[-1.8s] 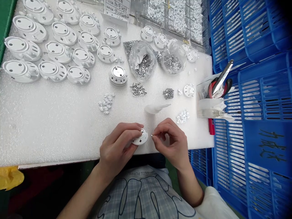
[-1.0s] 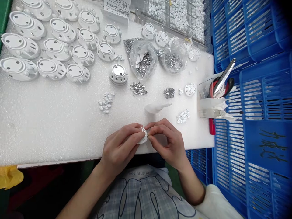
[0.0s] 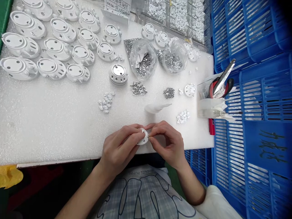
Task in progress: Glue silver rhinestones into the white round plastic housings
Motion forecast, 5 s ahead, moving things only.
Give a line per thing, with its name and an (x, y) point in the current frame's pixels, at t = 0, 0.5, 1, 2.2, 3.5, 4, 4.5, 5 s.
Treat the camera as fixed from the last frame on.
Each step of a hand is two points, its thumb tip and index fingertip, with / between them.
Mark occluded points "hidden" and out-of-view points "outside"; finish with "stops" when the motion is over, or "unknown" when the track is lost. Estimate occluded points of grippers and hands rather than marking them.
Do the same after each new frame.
white oval plastic housing: (141, 137) (142, 137) (141, 137) (142, 138) (143, 138) (142, 146) (142, 148) (141, 145)
small silver rhinestone: (148, 137) (149, 137) (148, 137) (149, 138) (150, 138) (156, 135) (155, 135) (154, 131)
left hand: (139, 135)/(146, 138) (140, 135)/(146, 138) (140, 135)/(147, 138) (140, 135)/(146, 138) (141, 135)/(147, 139) (143, 144)/(144, 145) (142, 149)/(144, 149) (133, 142)/(144, 142)
right hand: (148, 138)/(148, 139) (148, 137)/(148, 139) (147, 137)/(148, 140) (148, 138)/(149, 141) (149, 138)/(150, 141) (155, 135)/(156, 136) (154, 135)/(155, 136) (156, 123)/(153, 127)

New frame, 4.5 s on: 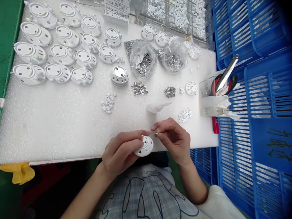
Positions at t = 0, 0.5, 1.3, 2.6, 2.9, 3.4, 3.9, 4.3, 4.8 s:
white oval plastic housing: (144, 146) (143, 143) (140, 139) (143, 140) (144, 138) (148, 138) (146, 138) stops
black tweezers: (229, 72) (229, 72) (229, 72) (237, 124) (202, 136) (187, 139) (184, 145) (185, 153) (177, 164)
small silver rhinestone: (156, 134) (156, 130) (154, 123) stops
left hand: (144, 148)/(146, 147) (136, 141)/(146, 140) (134, 136)/(143, 137) (138, 135)/(144, 139) (139, 134)/(146, 137) (144, 135)/(150, 137) (143, 135)/(150, 138) (143, 134)/(149, 137) (143, 134)/(147, 134)
right hand: (156, 133)/(157, 135) (158, 122)/(155, 126) (206, 129)/(198, 130) (233, 129)/(236, 131) (190, 132)/(189, 138) (177, 136)/(170, 136) (170, 142)/(166, 142) (164, 146)/(159, 145) (159, 152)/(156, 151)

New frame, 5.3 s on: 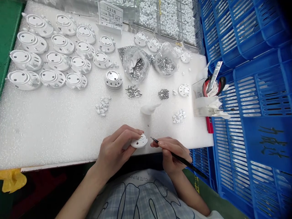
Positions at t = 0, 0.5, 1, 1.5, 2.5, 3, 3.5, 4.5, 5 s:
white oval plastic housing: (139, 142) (140, 141) (139, 140) (140, 142) (140, 142) (141, 141) (140, 142) (136, 137) (133, 135)
black tweezers: (178, 158) (175, 159) (166, 165) (172, 160) (176, 146) (179, 144) (176, 144) (256, 113) (198, 63)
left hand: (136, 138)/(141, 142) (136, 137)/(140, 142) (136, 137)/(139, 140) (136, 138)/(140, 141) (136, 138)/(143, 142) (136, 137)/(142, 142) (136, 137)/(141, 142) (131, 135)/(138, 136) (133, 134)/(135, 130)
right hand: (162, 149)/(160, 143) (157, 154)/(153, 148) (149, 156)/(146, 147) (157, 149)/(153, 141) (158, 146)/(161, 145) (168, 143)/(169, 142) (164, 145)/(161, 140) (226, 95)/(218, 91) (208, 61)/(199, 65)

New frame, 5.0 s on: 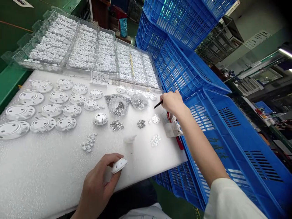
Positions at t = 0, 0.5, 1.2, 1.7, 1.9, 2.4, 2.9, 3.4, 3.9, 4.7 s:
black tweezers: (161, 103) (155, 111) (169, 89) (177, 106) (171, 110) stops
small silver rhinestone: (131, 153) (131, 153) (131, 153) (131, 153) (131, 153) (131, 153) (132, 156) (129, 159) (126, 162) (127, 164)
left hand: (119, 165)/(120, 161) (117, 164)/(118, 162) (116, 163)/(116, 161) (117, 162)/(117, 160) (117, 163)/(119, 162) (118, 164)/(121, 165) (117, 162)/(121, 163) (119, 162)/(123, 163) (121, 162)/(125, 163) (123, 163)/(126, 165)
right hand: (166, 102)/(163, 104) (162, 108)/(158, 108) (166, 96)/(167, 100) (172, 109)/(173, 113) (172, 108)/(174, 111) unknown

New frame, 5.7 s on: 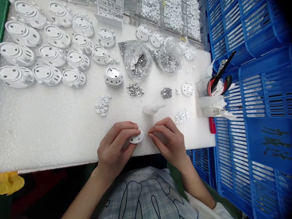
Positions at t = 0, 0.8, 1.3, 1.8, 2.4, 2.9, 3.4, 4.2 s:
white oval plastic housing: (136, 136) (138, 138) (139, 138) (137, 138) (138, 139) (127, 138) (50, 132) (94, 63)
left hand: (137, 131)/(141, 135) (140, 136)/(146, 138) (140, 137)/(146, 138) (139, 136)/(144, 138) (139, 134)/(144, 138) (125, 135)/(123, 140) (52, 129)/(48, 125) (131, 85)/(123, 52)
right hand: (150, 132)/(147, 135) (145, 135)/(145, 139) (145, 136)/(146, 140) (144, 137)/(146, 141) (145, 136)/(146, 139) (152, 133)/(151, 136) (153, 133)/(151, 137) (158, 133)/(157, 136)

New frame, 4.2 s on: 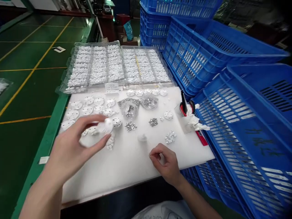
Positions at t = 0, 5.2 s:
white oval plastic housing: (106, 127) (142, 115)
right hand: (151, 155)/(151, 158) (161, 143)/(162, 144)

